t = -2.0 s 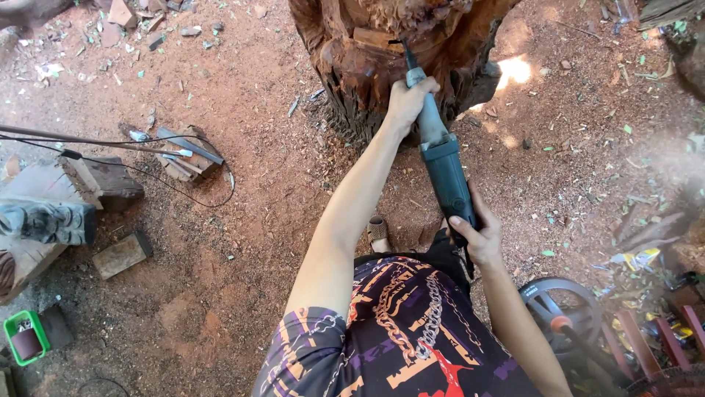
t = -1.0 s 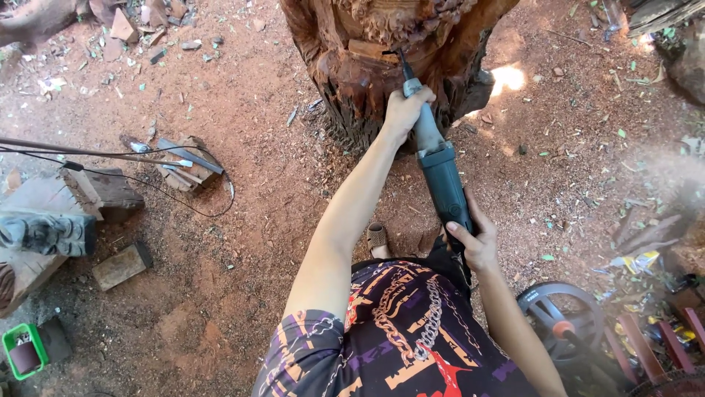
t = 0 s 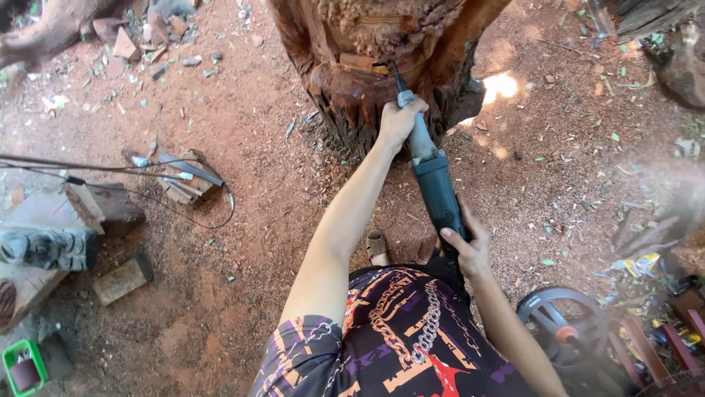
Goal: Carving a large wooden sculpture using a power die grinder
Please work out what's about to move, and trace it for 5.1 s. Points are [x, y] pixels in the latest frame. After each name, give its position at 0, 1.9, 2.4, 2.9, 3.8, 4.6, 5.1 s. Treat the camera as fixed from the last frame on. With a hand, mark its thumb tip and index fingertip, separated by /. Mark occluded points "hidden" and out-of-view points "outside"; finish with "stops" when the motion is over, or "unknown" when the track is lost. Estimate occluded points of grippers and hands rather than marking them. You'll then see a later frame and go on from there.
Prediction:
green and grey corded die grinder: [432, 174] [385, 215] [437, 173] [454, 221] [457, 159] [448, 162] [444, 166]
left hand: [427, 105]/[422, 112] [338, 186]/[336, 197] [385, 147]/[386, 159] [407, 173]/[407, 174] [436, 93]/[432, 101] [440, 94]/[428, 102] [435, 97]/[425, 105]
right hand: [443, 230]/[458, 193] [433, 232]/[418, 205] unknown

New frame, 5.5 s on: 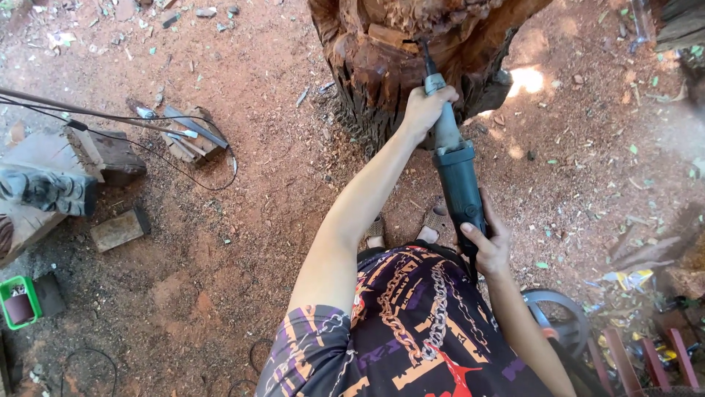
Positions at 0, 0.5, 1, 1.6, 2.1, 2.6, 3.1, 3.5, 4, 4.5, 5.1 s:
green and grey corded die grinder: [455, 165] [461, 165] [473, 159] [486, 149] [488, 142] [490, 142] [487, 132] stops
left hand: [458, 92]/[448, 99] [463, 93]/[453, 101] [470, 87]/[462, 94] [468, 80]/[461, 88] [469, 72]/[460, 83] [471, 73]/[465, 84] [460, 64]/[457, 68] [461, 62]/[459, 68] [462, 64]/[460, 69] [464, 66]/[461, 70] [456, 65]/[454, 69]
right hand: [465, 223]/[483, 188] [472, 224]/[489, 190] [485, 216]/[501, 180] [509, 208]/[521, 165] [515, 200]/[524, 157] [520, 199]/[528, 156] [518, 190]/[528, 147] [519, 191]/[530, 144] [518, 193]/[528, 148] [515, 196]/[528, 151] [515, 191]/[525, 146]

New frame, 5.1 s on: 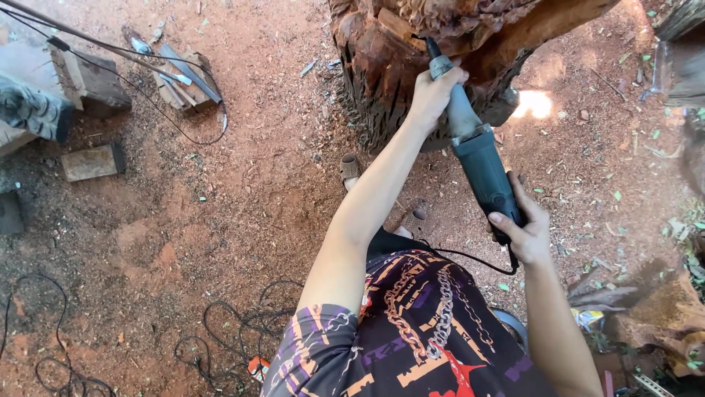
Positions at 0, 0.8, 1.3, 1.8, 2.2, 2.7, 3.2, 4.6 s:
left hand: [464, 74]/[461, 79] [471, 75]/[466, 80] [472, 79]/[468, 81] [475, 78]/[465, 89] [485, 79]/[469, 90] [477, 78]/[467, 89] [478, 88]/[466, 88] [481, 85]/[469, 92]
right hand: [492, 217]/[513, 175] [493, 220]/[515, 176] [488, 224]/[513, 181] [487, 221]/[509, 179] [486, 223]/[508, 184] [482, 223]/[503, 184] stops

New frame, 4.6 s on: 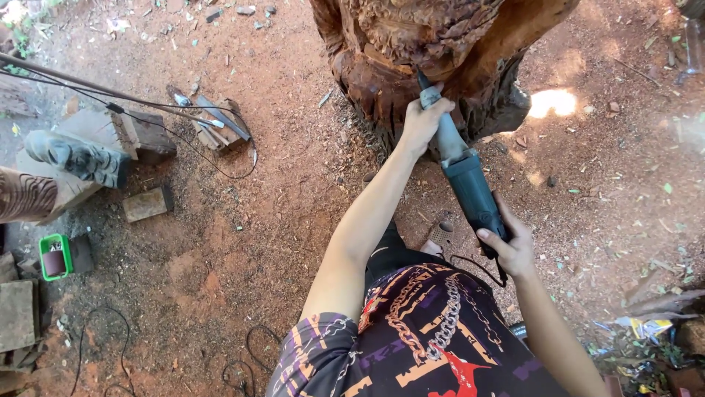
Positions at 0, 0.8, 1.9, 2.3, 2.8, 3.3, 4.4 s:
green and grey corded die grinder: [464, 173] [471, 177] [482, 173] [485, 172] [485, 172] [483, 170] [418, 229]
left hand: [459, 99]/[450, 106] [474, 107]/[459, 105] [476, 100]/[474, 100] [478, 99]/[476, 99] [479, 101]/[476, 103] [478, 101]/[473, 105] [383, 175]/[385, 173]
right hand: [480, 230]/[496, 188] [484, 237]/[501, 197] [496, 230]/[512, 189] [498, 230]/[514, 189] [498, 231]/[513, 190] [498, 230]/[514, 190] [468, 273]/[450, 236]

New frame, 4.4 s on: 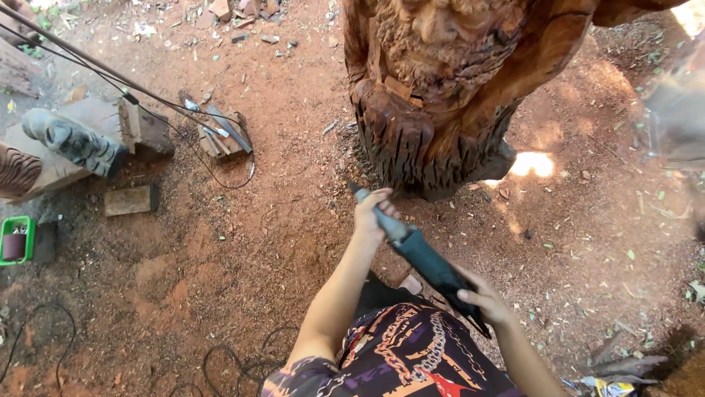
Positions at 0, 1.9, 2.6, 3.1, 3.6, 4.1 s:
green and grey corded die grinder: [413, 247] [253, 395] [365, 265] [441, 229] [425, 195] [433, 198]
left hand: [387, 193]/[389, 192] [212, 385]/[209, 389] [334, 218]/[329, 219] [442, 155]/[437, 163] [428, 128]/[424, 136] [432, 134]/[428, 141]

